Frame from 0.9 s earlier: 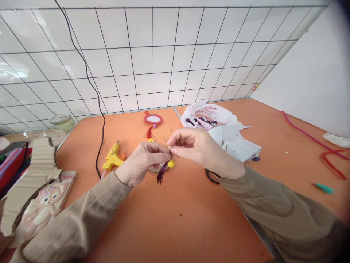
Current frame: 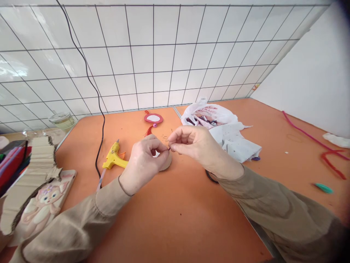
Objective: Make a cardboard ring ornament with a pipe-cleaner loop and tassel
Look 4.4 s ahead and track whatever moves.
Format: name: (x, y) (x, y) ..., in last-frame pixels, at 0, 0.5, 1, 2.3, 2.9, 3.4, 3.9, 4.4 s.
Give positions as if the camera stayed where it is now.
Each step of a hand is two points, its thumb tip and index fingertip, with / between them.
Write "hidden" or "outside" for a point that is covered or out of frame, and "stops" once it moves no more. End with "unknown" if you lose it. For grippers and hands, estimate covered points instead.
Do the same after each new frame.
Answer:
purple tassel with yellow bead: (168, 149) (163, 167) (168, 165) (164, 166) (173, 166) (172, 171) (171, 169) (170, 168)
black-handled scissors: (210, 176) (210, 176) (210, 176) (210, 176) (210, 176) (211, 166) (205, 170) (212, 146)
left hand: (167, 153)/(166, 157) (171, 151)/(170, 157) (177, 151)/(169, 158) (171, 151)/(167, 157) (179, 154)/(169, 160) (178, 164)/(173, 167) (176, 161)/(171, 165) (175, 159)/(168, 161)
right hand: (169, 146)/(170, 145) (170, 146)/(171, 146) (170, 144)/(171, 145) (168, 143)/(172, 150) (173, 148)/(175, 152) (219, 160)/(221, 166) (201, 163)/(209, 166) (209, 141)/(216, 148)

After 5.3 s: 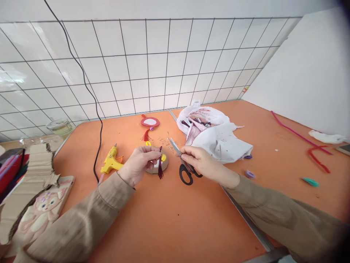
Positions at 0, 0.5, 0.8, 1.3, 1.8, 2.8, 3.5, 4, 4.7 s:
purple tassel with yellow bead: (161, 163) (166, 173) (167, 184) (168, 181) (162, 174) (166, 168) (165, 172) (168, 165) (168, 169)
black-handled scissors: (183, 161) (179, 159) (178, 163) (178, 165) (170, 158) (187, 145) (184, 156) (181, 155) (186, 156)
cardboard ring with white center and yellow loop: (156, 161) (156, 161) (156, 161) (156, 161) (156, 161) (156, 161) (156, 161) (155, 160) (151, 150)
left hand: (165, 155)/(160, 157) (172, 165)/(166, 167) (176, 174)/(170, 174) (176, 171)/(170, 172) (168, 164)/(167, 166) (173, 160)/(167, 163) (171, 162)/(168, 164) (145, 156)/(143, 157) (146, 143)/(145, 144)
right hand: (180, 156)/(180, 160) (176, 153)/(180, 159) (174, 155)/(181, 163) (184, 165)/(177, 152) (181, 153)/(167, 139) (169, 148)/(167, 129) (169, 154)/(162, 133) (168, 156)/(161, 134) (172, 160)/(162, 132)

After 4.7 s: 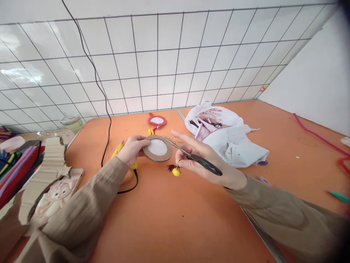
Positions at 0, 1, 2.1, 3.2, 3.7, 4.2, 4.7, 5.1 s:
purple tassel with yellow bead: (174, 169) (168, 160) (167, 163) (171, 157) (171, 155) (173, 155) stops
black-handled scissors: (194, 157) (185, 164) (183, 165) (190, 160) (192, 158) (190, 158) (182, 156) (187, 148)
cardboard ring with white center and yellow loop: (157, 148) (158, 128) (156, 127) (161, 129) (162, 126) (164, 127) stops
left hand: (153, 142)/(151, 142) (149, 122)/(148, 122) (145, 116)/(150, 119) (158, 130)/(149, 115) (162, 133)/(154, 117) (165, 135)/(161, 125) (171, 143)/(165, 132) (171, 142)/(167, 134)
right hand: (179, 161)/(169, 131) (172, 153)/(173, 131) (172, 153)/(173, 132) (175, 147)/(182, 122) (175, 146)/(184, 120) (178, 147)/(184, 125) (175, 143)/(174, 122) (171, 140)/(184, 109)

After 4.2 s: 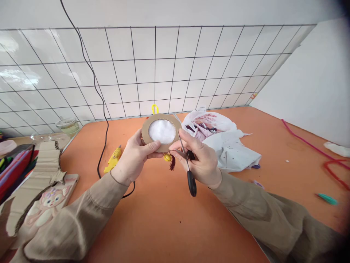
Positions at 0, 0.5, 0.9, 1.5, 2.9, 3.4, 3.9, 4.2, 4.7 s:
purple tassel with yellow bead: (171, 160) (171, 161) (170, 162) (167, 161) (174, 167) (169, 171) (169, 163) (168, 165) (169, 170)
black-handled scissors: (188, 163) (179, 161) (185, 152) (185, 152) hidden (196, 148) (196, 148) (194, 145) (193, 146)
left hand: (163, 139)/(159, 129) (169, 147)/(163, 136) (169, 147)/(165, 139) (172, 151)/(167, 147) (173, 155)/(170, 146) (173, 155)/(176, 152) (176, 155)/(176, 153) (166, 144)/(173, 149) (176, 155)/(174, 152)
right hand: (176, 151)/(181, 131) (173, 148)/(172, 127) (169, 145)/(182, 115) (167, 148)/(179, 113) unknown

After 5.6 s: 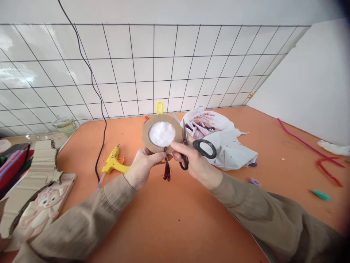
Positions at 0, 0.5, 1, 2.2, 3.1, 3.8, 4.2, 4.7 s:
purple tassel with yellow bead: (166, 165) (167, 170) (168, 162) (170, 171) (164, 175) (167, 182) (171, 183) (169, 178)
black-handled scissors: (190, 145) (189, 147) (188, 147) (188, 151) (182, 163) (176, 172) (177, 171) (173, 173)
cardboard ring with white center and yellow loop: (162, 134) (163, 136) (164, 136) (164, 141) (160, 149) (162, 150) stops
left hand: (170, 153)/(169, 151) (172, 157)/(172, 154) (163, 150)/(166, 150) (174, 157)/(166, 149) (165, 161)/(160, 158) (166, 166)/(163, 157) (172, 168)/(168, 159) (170, 165)/(162, 156)
right hand: (170, 142)/(177, 150) (166, 149)/(170, 147) (166, 147)/(168, 144) (165, 151)/(178, 155) unknown

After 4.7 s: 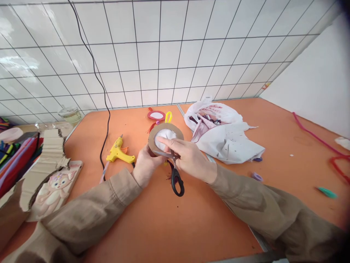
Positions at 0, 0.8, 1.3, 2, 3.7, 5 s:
purple tassel with yellow bead: (170, 168) (170, 160) (171, 162) (170, 158) (164, 158) (167, 165)
black-handled scissors: (174, 164) (182, 153) (188, 145) (193, 142) (201, 145) (181, 162)
cardboard ring with white center and yellow loop: (166, 140) (162, 132) (165, 133) (169, 129) (159, 135) (169, 140)
left hand: (171, 156)/(163, 147) (170, 149)/(161, 139) (172, 151)/(164, 142) (168, 149)/(167, 150) (165, 149)/(162, 149) (175, 158)/(173, 156)

